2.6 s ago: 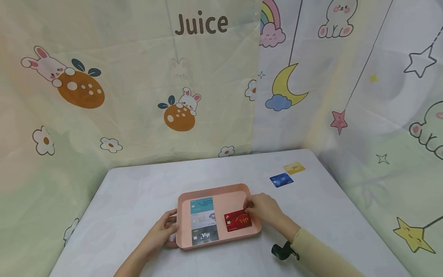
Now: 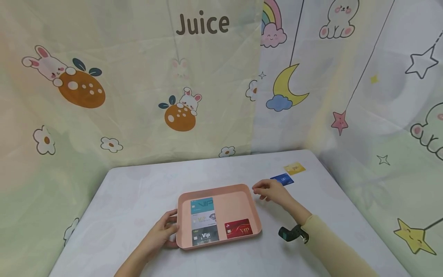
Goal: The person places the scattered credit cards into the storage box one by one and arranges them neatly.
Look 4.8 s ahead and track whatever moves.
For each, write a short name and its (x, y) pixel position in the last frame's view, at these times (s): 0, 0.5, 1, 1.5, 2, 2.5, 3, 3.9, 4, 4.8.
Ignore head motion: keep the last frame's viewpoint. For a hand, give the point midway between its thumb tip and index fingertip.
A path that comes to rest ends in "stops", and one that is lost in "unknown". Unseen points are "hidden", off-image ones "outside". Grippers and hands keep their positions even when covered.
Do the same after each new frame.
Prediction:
dark blue VIP card: (283, 179) (283, 179) (283, 179) (280, 180) (279, 179) (278, 183) (276, 186) (266, 184) (264, 184) (241, 193)
right hand: (255, 191) (269, 181) (281, 177) (283, 177) (283, 178) (285, 181) (286, 181) (279, 180) (278, 180) (253, 186)

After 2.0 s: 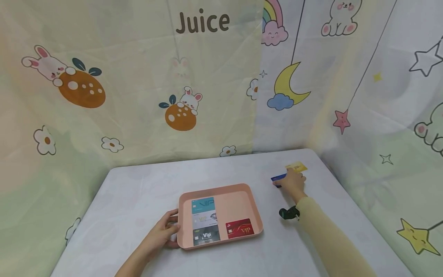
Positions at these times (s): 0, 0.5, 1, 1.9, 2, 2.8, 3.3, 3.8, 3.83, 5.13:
dark blue VIP card: (280, 179) (279, 183) (277, 185) (267, 184) (265, 184) (242, 193) (231, 201) (229, 207) (229, 207) (228, 213)
right hand: (284, 177) (286, 180) (288, 181) (281, 180) (279, 180) (254, 186) (243, 193) (238, 198) (238, 199) (240, 202)

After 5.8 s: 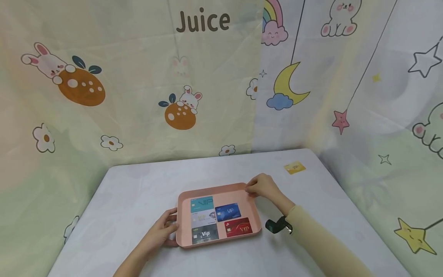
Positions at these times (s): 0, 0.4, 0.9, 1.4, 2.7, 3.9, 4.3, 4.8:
yellow VIP card: (294, 167) (294, 167) (294, 167) (294, 167) (289, 170) (275, 175) (268, 176) (256, 178)
right hand: (248, 190) (263, 182) (282, 177) (301, 175) (295, 173) (289, 172) (281, 172) (269, 172)

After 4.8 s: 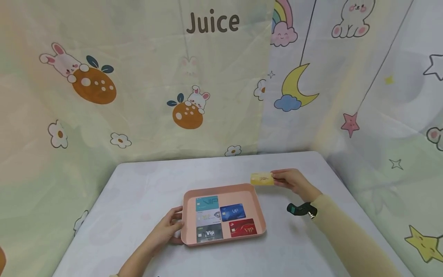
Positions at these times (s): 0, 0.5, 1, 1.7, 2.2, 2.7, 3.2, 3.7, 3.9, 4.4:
yellow VIP card: (262, 179) (249, 184) (243, 190) (237, 195) (229, 198) stops
right hand: (275, 174) (261, 179) (254, 183) (246, 188) (238, 191) (240, 191) (236, 201) (231, 219) stops

